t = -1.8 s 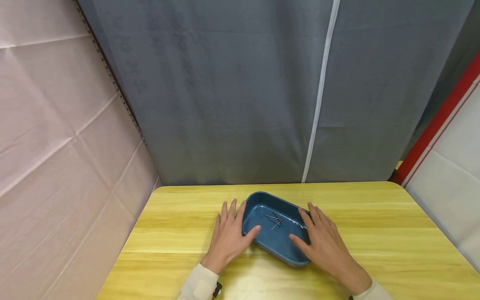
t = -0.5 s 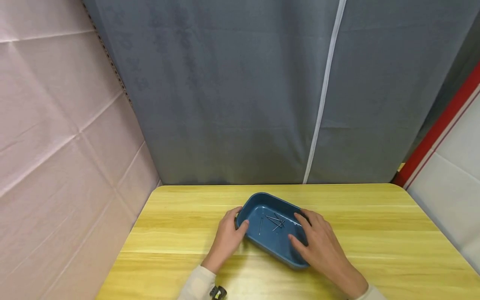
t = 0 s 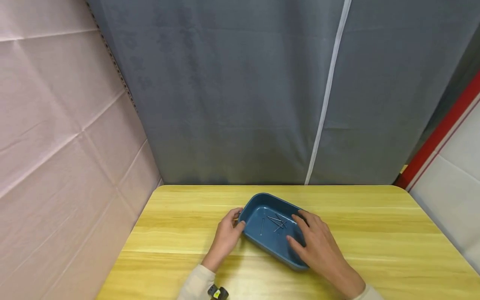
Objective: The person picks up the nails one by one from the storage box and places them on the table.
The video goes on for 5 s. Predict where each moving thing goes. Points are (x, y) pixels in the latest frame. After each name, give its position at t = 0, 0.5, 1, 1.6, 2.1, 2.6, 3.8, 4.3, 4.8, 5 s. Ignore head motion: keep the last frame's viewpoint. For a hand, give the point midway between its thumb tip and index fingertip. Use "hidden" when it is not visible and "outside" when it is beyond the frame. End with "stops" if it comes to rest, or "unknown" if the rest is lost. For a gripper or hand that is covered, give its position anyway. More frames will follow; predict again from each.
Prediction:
right hand: (291, 229) (287, 228) (284, 229) (283, 230) (281, 229) (280, 232) (284, 228) (282, 228) (289, 232) (292, 236)

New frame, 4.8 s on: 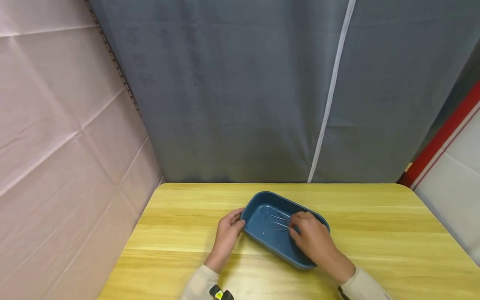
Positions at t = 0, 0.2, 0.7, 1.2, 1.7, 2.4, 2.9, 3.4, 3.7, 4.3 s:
long steel nail: (282, 224) (285, 227) (290, 232) (290, 233) (287, 249) (284, 265) (277, 276) (274, 287) (279, 290) (291, 288)
right hand: (291, 232) (294, 236) (299, 241) (299, 245) (295, 258) (292, 277) (287, 289) (285, 297) (290, 299) (302, 296)

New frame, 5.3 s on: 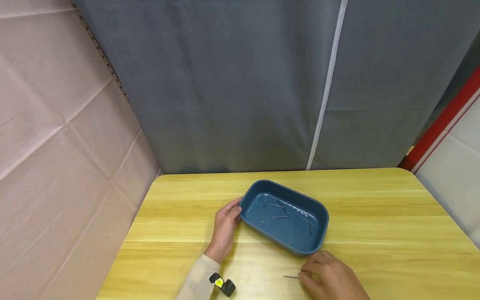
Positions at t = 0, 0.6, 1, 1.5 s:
right hand: (301, 280) (300, 266) (304, 249) (304, 233)

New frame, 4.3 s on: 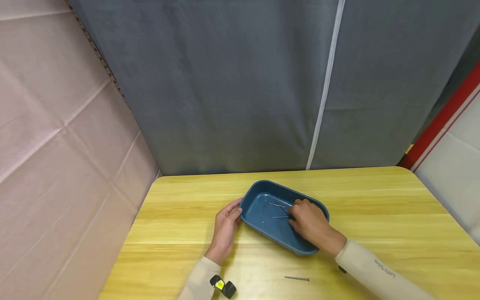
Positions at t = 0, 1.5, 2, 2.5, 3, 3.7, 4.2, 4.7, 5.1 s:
long steel nail: (281, 217) (281, 214) (280, 217) (279, 221) (278, 224) (273, 228) (274, 238) (281, 248) (289, 256)
right hand: (291, 221) (290, 221) (290, 225) (290, 229) (289, 233) (282, 238) (284, 246) (291, 258) (299, 268)

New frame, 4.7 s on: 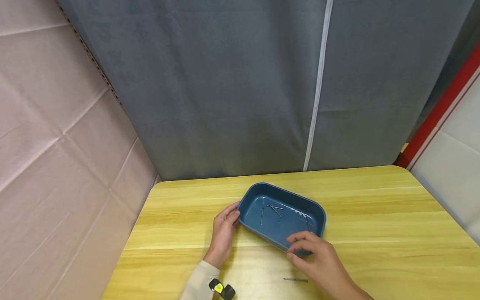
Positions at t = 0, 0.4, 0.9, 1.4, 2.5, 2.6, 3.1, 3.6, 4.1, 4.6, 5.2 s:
long steel nail: (277, 249) (285, 256) (295, 261) (311, 267) (325, 261) stops
right hand: (287, 258) (295, 269) (306, 272) (326, 279) (339, 272) (338, 272) (337, 274) (332, 263) (322, 244) (308, 235) (298, 224)

